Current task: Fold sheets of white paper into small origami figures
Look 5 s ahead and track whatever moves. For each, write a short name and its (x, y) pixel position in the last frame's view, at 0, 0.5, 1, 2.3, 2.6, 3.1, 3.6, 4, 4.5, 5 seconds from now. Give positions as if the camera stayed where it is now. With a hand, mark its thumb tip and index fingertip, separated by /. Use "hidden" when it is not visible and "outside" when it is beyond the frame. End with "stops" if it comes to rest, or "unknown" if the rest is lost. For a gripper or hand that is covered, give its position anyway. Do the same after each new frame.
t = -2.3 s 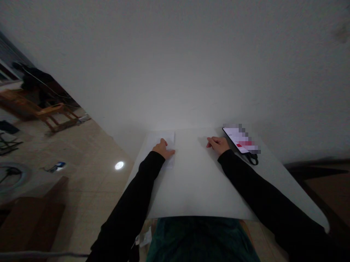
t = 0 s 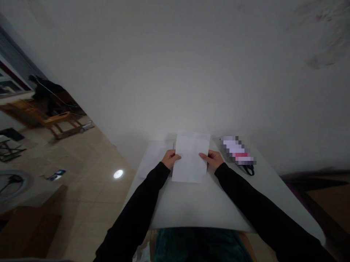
white paper sheet: (191, 156) (188, 167) (197, 147) (195, 149) (191, 143) (193, 143) (194, 142) (196, 146) (195, 146) (197, 166)
left hand: (182, 156)/(180, 157) (183, 153)/(181, 153) (184, 152)/(183, 152) (178, 148)/(168, 157) (173, 145)/(173, 150) (173, 145)/(169, 146) (183, 152)/(183, 148) (197, 163)/(194, 151) (181, 149)/(179, 151) (185, 158)/(186, 156)
right hand: (201, 154)/(199, 154) (197, 160)/(196, 160) (208, 147)/(209, 150) (211, 145)/(212, 147) (212, 145)/(213, 150) (213, 145)/(215, 147) (212, 148)/(213, 149) (201, 159)/(199, 158) (215, 147)/(216, 145) (210, 147)/(211, 145)

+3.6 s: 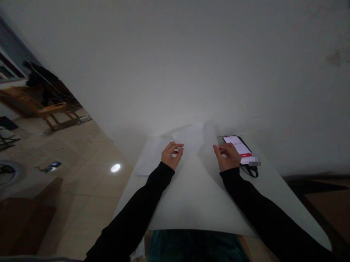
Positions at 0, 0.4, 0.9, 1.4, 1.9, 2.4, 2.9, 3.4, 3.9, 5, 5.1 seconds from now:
white paper sheet: (196, 140) (198, 145) (198, 144) (198, 166) (194, 156) (199, 155) (200, 157) (200, 162) (197, 171) (197, 182) (197, 182)
left hand: (183, 150)/(184, 146) (198, 162)/(196, 150) (182, 147)/(180, 149) (186, 156)/(186, 154) (186, 151)/(186, 149) (187, 152)/(185, 157) (185, 152)/(186, 150) (181, 149)/(185, 153) (188, 157)/(187, 151) (195, 168)/(193, 171) (196, 168)/(192, 171)
right hand: (215, 147)/(216, 149) (203, 158)/(201, 157) (219, 146)/(220, 144) (213, 146)/(214, 144) (205, 153)/(203, 150) (207, 153)/(205, 151) (209, 151)/(210, 150) (210, 153)/(209, 153) (209, 162)/(207, 165) (203, 166)/(201, 167) (203, 165)/(200, 165)

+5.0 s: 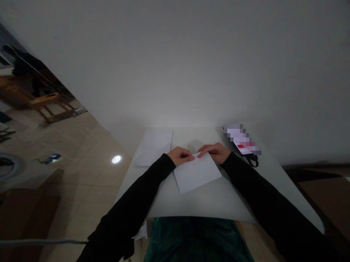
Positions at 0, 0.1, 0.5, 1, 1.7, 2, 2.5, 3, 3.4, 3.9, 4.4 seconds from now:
white paper sheet: (197, 172) (197, 173) (195, 172) (196, 176) (200, 162) (203, 134) (193, 144) (200, 158) (197, 173) (198, 164) (191, 140)
left hand: (195, 158)/(193, 162) (196, 158)/(192, 162) (195, 159)/(190, 161) (198, 164)/(193, 164) (187, 148)/(188, 150) (182, 136)/(184, 135) (187, 141)/(186, 149) (195, 150)/(191, 133) (196, 157)/(196, 157) (189, 149)/(188, 150) (187, 139)/(185, 141)
right hand: (203, 157)/(201, 157) (203, 155)/(200, 156) (198, 154)/(198, 157) (195, 159)/(195, 161) (204, 148)/(204, 150) (216, 134)/(216, 135) (204, 142)/(204, 142) (202, 148)/(199, 150) (197, 155)/(198, 156) (206, 152)/(205, 155) (202, 146)/(204, 146)

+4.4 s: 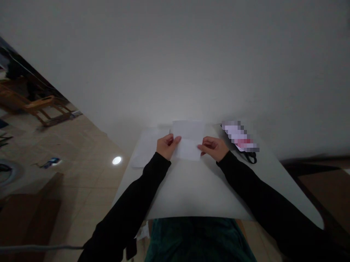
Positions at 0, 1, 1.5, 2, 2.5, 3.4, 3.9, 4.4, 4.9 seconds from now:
white paper sheet: (188, 140) (199, 147) (201, 146) (201, 144) (203, 142) (198, 148) (198, 145) (196, 159) (192, 146)
left hand: (183, 139)/(182, 141) (191, 145)/(186, 135) (185, 140)/(179, 134) (184, 139)/(180, 134) (184, 139)/(180, 132) (193, 148)/(191, 141) (188, 145)/(187, 139) (196, 152)/(193, 146) (185, 142)/(183, 146)
right hand: (198, 146)/(201, 145) (210, 133)/(209, 136) (215, 128)/(214, 133) (217, 128)/(217, 132) (219, 127)/(219, 129) (207, 136)/(207, 136) (211, 132)/(212, 133) (202, 142)/(202, 143) (197, 144)/(198, 138)

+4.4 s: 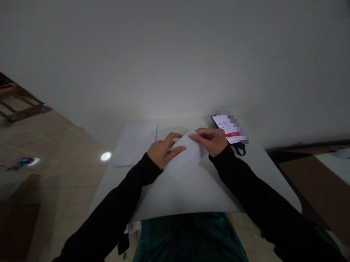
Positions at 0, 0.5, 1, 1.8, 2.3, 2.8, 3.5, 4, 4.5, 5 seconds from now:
white paper sheet: (185, 155) (180, 141) (182, 140) (188, 144) (177, 137) (171, 133) (181, 142) (184, 150) (178, 143) (184, 147)
left hand: (185, 148)/(181, 141) (172, 136)/(170, 142) (173, 136)/(172, 139) (179, 140)/(178, 143) (167, 132)/(166, 137) (160, 130)/(160, 139) (172, 137)/(170, 144) (176, 145)/(174, 151) (171, 139)/(172, 138) (182, 150)/(179, 143)
right hand: (191, 136)/(190, 137) (186, 139)/(187, 132) (189, 138)/(186, 141) (203, 130)/(198, 134) (183, 142)/(184, 147) (180, 145)/(178, 154) (192, 135)/(192, 142) (200, 134)/(198, 138) (196, 148)/(187, 143) (194, 149)/(190, 149)

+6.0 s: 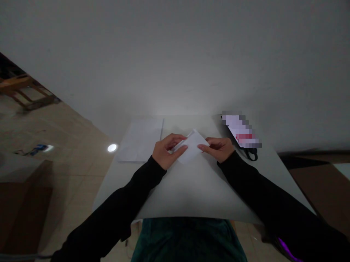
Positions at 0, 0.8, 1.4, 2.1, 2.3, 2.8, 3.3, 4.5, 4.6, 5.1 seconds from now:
white paper sheet: (191, 146) (194, 155) (202, 159) (204, 160) (204, 161) (201, 156) (198, 152) (201, 154) (201, 153) (197, 152)
left hand: (186, 145)/(184, 137) (189, 149)/(185, 138) (194, 155)/(191, 148) (193, 156)/(193, 151) (193, 157)/(192, 151) (189, 146)/(184, 147) (187, 143)/(182, 142) (190, 147)/(186, 145) (190, 147)/(187, 145) (187, 142)/(182, 142)
right hand: (199, 147)/(202, 149) (201, 148)/(201, 147) (205, 149)/(207, 150) (205, 148)/(207, 150) (204, 149)/(206, 150) (199, 147)/(199, 140) (196, 152)/(195, 159) (207, 141)/(208, 140) (207, 141)/(209, 141) (201, 144)/(201, 151)

